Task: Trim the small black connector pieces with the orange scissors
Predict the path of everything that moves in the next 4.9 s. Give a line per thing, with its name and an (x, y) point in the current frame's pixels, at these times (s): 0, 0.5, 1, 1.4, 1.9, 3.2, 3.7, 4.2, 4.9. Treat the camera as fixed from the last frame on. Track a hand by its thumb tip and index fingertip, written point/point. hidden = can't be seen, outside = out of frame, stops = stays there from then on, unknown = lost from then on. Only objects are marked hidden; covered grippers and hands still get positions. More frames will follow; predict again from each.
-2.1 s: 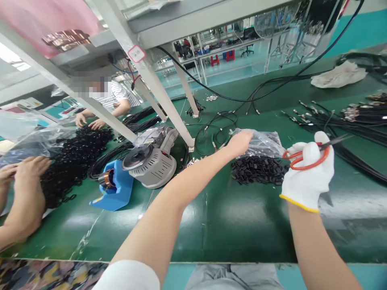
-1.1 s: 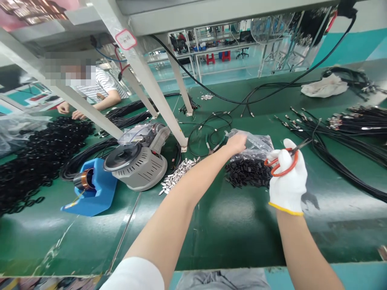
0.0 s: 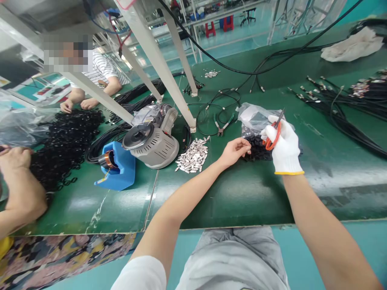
orange-handled scissors: (276, 129) (274, 130) (236, 160) (228, 165) (227, 165) (226, 168) stops
small black connector piece: hidden hidden (223, 154) (216, 157) (213, 158) (213, 161) stops
left hand: (254, 146)/(249, 146) (261, 162)/(253, 163) (221, 157)/(221, 156) (216, 162)/(215, 158) (213, 159)/(214, 156) (214, 159)/(213, 160) stops
right hand: (267, 127)/(271, 118) (265, 128)/(267, 118) (231, 164)/(227, 153) (225, 168)/(222, 158) (226, 169)/(222, 160) (221, 170)/(222, 163) (221, 170)/(224, 166) (222, 170)/(229, 170) (221, 172)/(233, 174)

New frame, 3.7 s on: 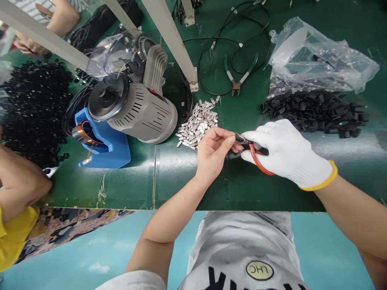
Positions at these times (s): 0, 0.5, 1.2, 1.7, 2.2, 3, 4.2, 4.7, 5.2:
small black connector piece: (236, 139) (237, 140) (236, 139) (238, 137) (238, 140) (240, 140) (241, 141) stops
left hand: (237, 137)/(233, 138) (239, 138)/(234, 140) (237, 136)/(234, 139) (239, 135)/(237, 136) (239, 138)/(237, 144) (240, 137)/(236, 144) (242, 139)/(237, 146) (243, 137)/(239, 144) (245, 139)/(239, 146)
right hand: (245, 151)/(247, 144) (245, 150)/(254, 149) (243, 153)/(260, 156) (244, 151)/(258, 151) (242, 154)/(261, 155) (241, 155)/(264, 158) (241, 157)/(261, 159) (245, 155)/(260, 152) (246, 156)/(260, 153)

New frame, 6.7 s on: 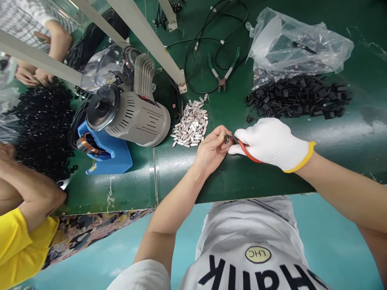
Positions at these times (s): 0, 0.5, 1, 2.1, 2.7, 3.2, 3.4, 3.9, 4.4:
orange-handled scissors: (241, 143) (243, 139) (248, 133) (328, 67) (252, 131) (246, 136) (245, 134) (242, 138) (241, 140)
small black connector piece: hidden hidden hidden (255, 100) (234, 124) (225, 133) (218, 129) (222, 132) (224, 132)
left hand: (228, 130)/(227, 137) (226, 128)/(225, 138) (230, 131)/(229, 139) (250, 105)/(254, 106) (231, 118)/(229, 140) (224, 128)/(221, 141) (215, 127)/(218, 136) (219, 133)/(224, 135) (222, 134)/(224, 140)
right hand: (234, 150)/(247, 142) (230, 145)/(248, 145) (235, 140)/(234, 130) (296, 71)/(301, 54) (243, 131)/(236, 122) (234, 139)/(227, 124) (233, 141)/(233, 126) (233, 147)/(237, 135) (231, 149)/(240, 138)

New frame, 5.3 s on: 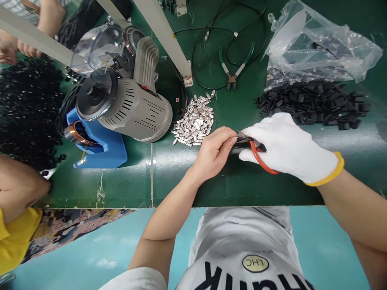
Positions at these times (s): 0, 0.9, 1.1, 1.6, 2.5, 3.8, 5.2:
small black connector piece: (238, 137) (235, 138) (234, 137) (232, 137) (239, 141) (244, 145) (245, 145)
left hand: (237, 140)/(237, 146) (235, 139)/(236, 145) (232, 138)/(234, 144) (231, 137)/(232, 143) (240, 143)/(241, 142) (247, 147)/(243, 149) (249, 148)/(245, 150)
right hand: (241, 153)/(246, 139) (241, 151)/(252, 145) (240, 150)/(255, 147) (238, 151)/(259, 151) stops

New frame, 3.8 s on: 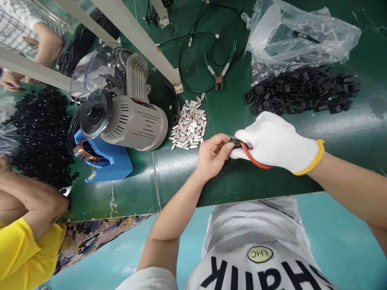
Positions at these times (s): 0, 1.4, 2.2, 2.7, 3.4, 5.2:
orange-handled scissors: (244, 147) (245, 147) (242, 146) (239, 146) (256, 124) (295, 112)
small black connector piece: (233, 142) (234, 142) (228, 143) (224, 139) (226, 137) hidden
left hand: (235, 144)/(234, 146) (237, 144)/(237, 147) (227, 140)/(223, 150) (223, 136)/(223, 147) (222, 139)/(228, 142) (227, 139)/(230, 134)
right hand: (232, 153)/(250, 145) (235, 153)/(251, 144) (233, 151)/(247, 146) (226, 154)/(247, 152) (233, 131)/(233, 120) (276, 111)/(280, 94)

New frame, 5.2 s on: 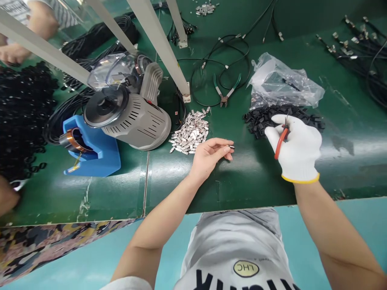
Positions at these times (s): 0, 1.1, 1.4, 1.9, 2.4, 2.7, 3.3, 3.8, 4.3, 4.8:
orange-handled scissors: (283, 135) (242, 160) stops
small black connector piece: (232, 147) (234, 157) (236, 154) (230, 143) (231, 146) (231, 148) stops
left hand: (231, 148)/(233, 144) (231, 160)/(237, 155) (233, 158)/(238, 152) (230, 147)/(229, 141) (232, 149)/(231, 144) (232, 149)/(230, 145) (232, 149)/(230, 146) (233, 150)/(229, 147) stops
right hand: (270, 132)/(273, 120) (239, 169)/(234, 139) (240, 163)/(234, 148) (240, 165)/(237, 149) (240, 159)/(239, 151) (240, 159)/(238, 150) (239, 162)/(237, 150) stops

